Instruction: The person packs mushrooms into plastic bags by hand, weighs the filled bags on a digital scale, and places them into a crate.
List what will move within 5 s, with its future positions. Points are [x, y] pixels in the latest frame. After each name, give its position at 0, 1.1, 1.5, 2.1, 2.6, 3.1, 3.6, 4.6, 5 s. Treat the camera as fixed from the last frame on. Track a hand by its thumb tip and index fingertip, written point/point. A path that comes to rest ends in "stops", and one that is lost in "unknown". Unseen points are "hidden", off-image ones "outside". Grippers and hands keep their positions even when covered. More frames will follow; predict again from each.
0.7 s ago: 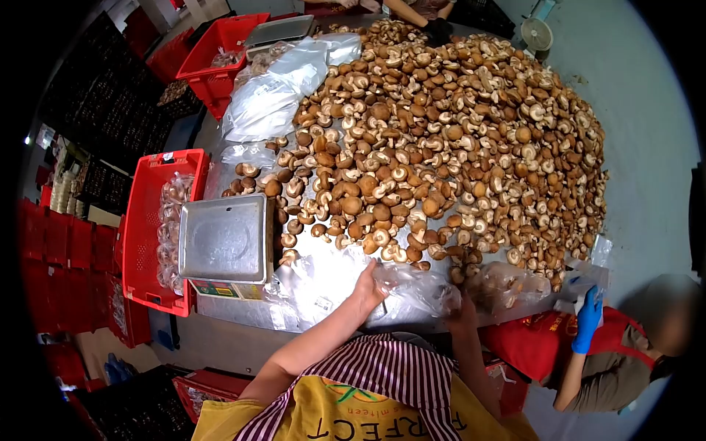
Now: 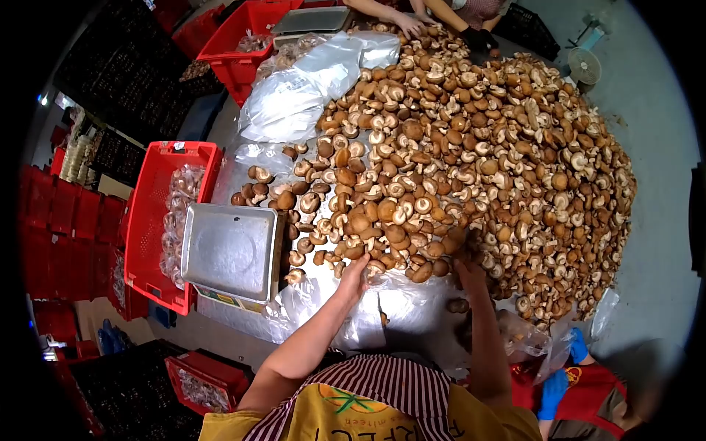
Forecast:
clear plastic bag: [406, 287] [394, 286] [385, 292] [403, 288] [407, 287] [407, 273] [396, 271] [411, 295] [401, 303]
handful of brown mushrooms: [406, 262] [406, 262] [406, 262] [406, 262] [406, 262] [406, 262] [398, 251] [414, 295] [404, 303]
left hand: [368, 253]/[374, 254] [374, 247]/[377, 248] [373, 260]/[374, 258] [359, 254]/[373, 257] [375, 259]/[376, 257] [375, 236]/[377, 236] [387, 234]/[390, 237] [399, 301]/[408, 282] [343, 307]/[350, 284]
right hand: [458, 259]/[458, 259] [450, 384]/[448, 381] [438, 427]/[441, 425] [452, 273]/[445, 276] [449, 273]/[452, 270] [443, 251]/[442, 247] [416, 245]/[431, 229] [441, 292]/[439, 285] [461, 307]/[456, 304]

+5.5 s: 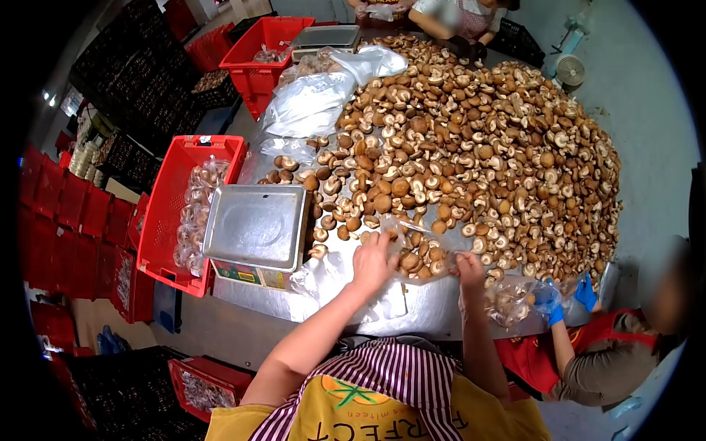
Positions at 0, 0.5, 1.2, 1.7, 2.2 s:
clear plastic bag: [421, 256] [282, 211] [226, 232] [189, 241] [214, 231]
handful of brown mushrooms: [422, 258] [316, 214] [259, 228] [234, 231] [253, 230]
left hand: [398, 255]/[387, 235] [230, 193]/[241, 192] [190, 237]/[193, 232] [170, 239]/[177, 235] [194, 241]/[190, 231]
right hand: [460, 257]/[454, 256] [357, 210]/[350, 202] [283, 225]/[287, 216] [279, 221]/[285, 210] [310, 225]/[311, 215]

